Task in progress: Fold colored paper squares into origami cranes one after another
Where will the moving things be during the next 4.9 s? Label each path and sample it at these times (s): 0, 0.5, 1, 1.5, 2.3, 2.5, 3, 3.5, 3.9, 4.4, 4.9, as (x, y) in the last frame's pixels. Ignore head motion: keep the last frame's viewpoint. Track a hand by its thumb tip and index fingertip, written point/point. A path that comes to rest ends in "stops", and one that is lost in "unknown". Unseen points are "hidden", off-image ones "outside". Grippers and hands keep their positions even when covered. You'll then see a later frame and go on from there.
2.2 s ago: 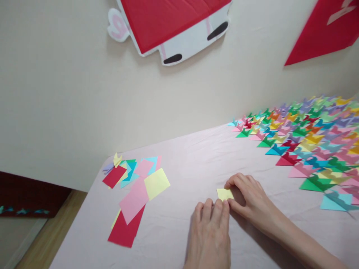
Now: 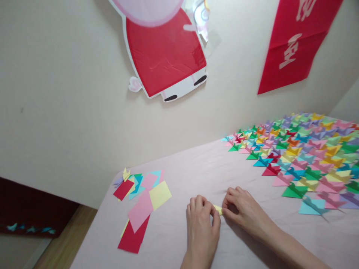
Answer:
folded pale yellow origami paper: (218, 210) (219, 210) (218, 210) (218, 209) (218, 212) (217, 212) (217, 212) (209, 205) (204, 206) (205, 203) (210, 209)
left hand: (211, 212)/(216, 216) (211, 212)/(216, 213) (211, 210)/(215, 212) (210, 211)/(215, 213) (212, 215)/(216, 211) (214, 216)/(216, 212) (209, 218)/(213, 208) (206, 204)/(208, 207) (201, 201)/(202, 209) (200, 199)/(199, 206) (206, 204)/(205, 209)
right hand: (225, 206)/(226, 213) (225, 206)/(225, 211) (226, 207)/(223, 209) (228, 207)/(223, 210) (229, 208)/(223, 210) (226, 209)/(222, 210) (231, 210)/(222, 210) (210, 205)/(216, 212) (205, 205)/(213, 215) (206, 205)/(212, 216) (209, 205)/(209, 208)

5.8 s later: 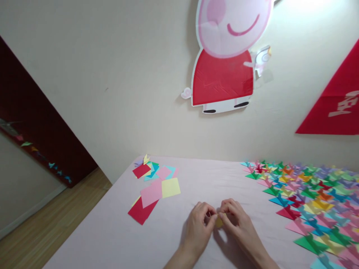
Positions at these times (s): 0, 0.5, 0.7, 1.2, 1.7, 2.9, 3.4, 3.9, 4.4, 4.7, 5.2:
folded pale yellow origami paper: (219, 221) (217, 217) (217, 217) (216, 215) (220, 218) (217, 216) (217, 218) (215, 217) (216, 217) (215, 218) (216, 204)
left hand: (215, 216)/(217, 219) (208, 214)/(215, 212) (207, 216)/(217, 215) (211, 219)/(217, 218) (216, 214)/(218, 214) (214, 210)/(215, 214) (213, 211)/(215, 214) (212, 206)/(214, 211) (213, 205)/(216, 211) (216, 206)/(215, 211) (215, 204)/(211, 194)
right hand: (220, 211)/(224, 220) (224, 215)/(226, 223) (226, 220)/(220, 220) (221, 217)/(220, 222) (225, 214)/(222, 219) (221, 212)/(221, 215) (221, 213)/(220, 215) (221, 214)/(218, 214) (219, 211)/(219, 214) (216, 210)/(219, 214) (220, 204)/(223, 210)

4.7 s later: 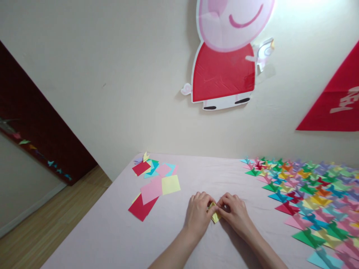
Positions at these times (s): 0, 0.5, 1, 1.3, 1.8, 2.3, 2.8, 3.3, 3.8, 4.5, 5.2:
folded pale yellow origami paper: (215, 214) (216, 201) (217, 203) (218, 204) (219, 206) (218, 207) (217, 205) (217, 206) (214, 205) (216, 210) (216, 210)
left hand: (216, 203)/(215, 207) (215, 201)/(210, 191) (219, 210)/(219, 200) (221, 212)/(221, 205) (225, 212)/(222, 207) (222, 199)/(220, 204) (220, 197)/(217, 205) (219, 198)/(218, 206) (214, 222)/(216, 205) (213, 230)/(211, 213) (209, 226)/(210, 210)
right hand: (216, 207)/(218, 210) (220, 200)/(222, 206) (220, 202)/(215, 200) (220, 202)/(218, 205) (219, 201)/(217, 204) (222, 198)/(220, 197) (224, 196)/(225, 206) (220, 197)/(222, 205) (220, 201)/(220, 204) (225, 197)/(220, 195) (231, 201)/(220, 193)

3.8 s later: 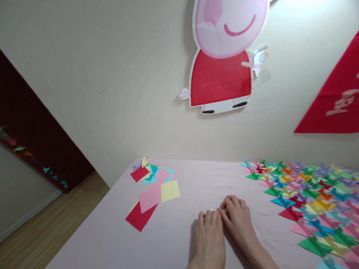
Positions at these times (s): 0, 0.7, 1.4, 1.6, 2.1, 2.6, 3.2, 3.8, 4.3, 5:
folded pale yellow origami paper: (215, 212) (217, 217) (217, 217) (216, 217) (218, 225) (219, 226) (218, 222) (219, 223) stops
left hand: (216, 230)/(217, 212) (215, 239)/(212, 220) (211, 235)/(211, 217) (210, 236)/(212, 220) (220, 234)/(218, 219) (218, 232)/(220, 227) (218, 231)/(219, 230) (217, 225)/(219, 228) (219, 221)/(218, 224) (217, 218)/(216, 222)
right hand: (221, 207)/(221, 210) (226, 203)/(221, 201) (232, 208)/(221, 199) (226, 212)/(219, 214) (219, 213)/(214, 215) (226, 229)/(222, 232) (226, 226)/(223, 232) (221, 222)/(221, 228) (225, 221)/(227, 227) (225, 219)/(226, 226)

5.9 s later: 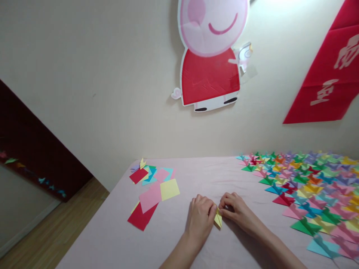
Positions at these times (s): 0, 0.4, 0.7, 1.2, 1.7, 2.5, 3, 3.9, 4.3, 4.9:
folded pale yellow origami paper: (218, 217) (218, 218) (218, 218) (215, 209) (215, 209) (219, 210) stops
left hand: (214, 206)/(215, 213) (216, 204)/(217, 211) (216, 203)/(217, 211) (213, 212)/(212, 200) (212, 214)/(212, 202) (229, 238)/(217, 214) (234, 240)/(220, 216) (236, 240)/(220, 213) stops
right hand: (219, 209)/(222, 214) (219, 210)/(222, 214) (222, 213)/(222, 215) (221, 208)/(222, 212) (219, 209)/(213, 211) (217, 203)/(215, 205) (215, 201)/(221, 208) (220, 201)/(217, 205) (216, 200)/(218, 206) (218, 198)/(222, 205)

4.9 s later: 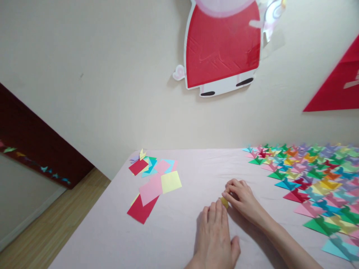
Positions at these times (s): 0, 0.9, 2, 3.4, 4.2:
left hand: (241, 236)/(224, 206) (241, 237)/(225, 206) (240, 243)/(226, 212) (207, 209)/(215, 205) (225, 206)/(226, 202)
right hand: (223, 192)/(226, 200) (225, 194)/(226, 184) (226, 192)/(225, 180) (234, 205)/(230, 208) (231, 203)/(231, 209)

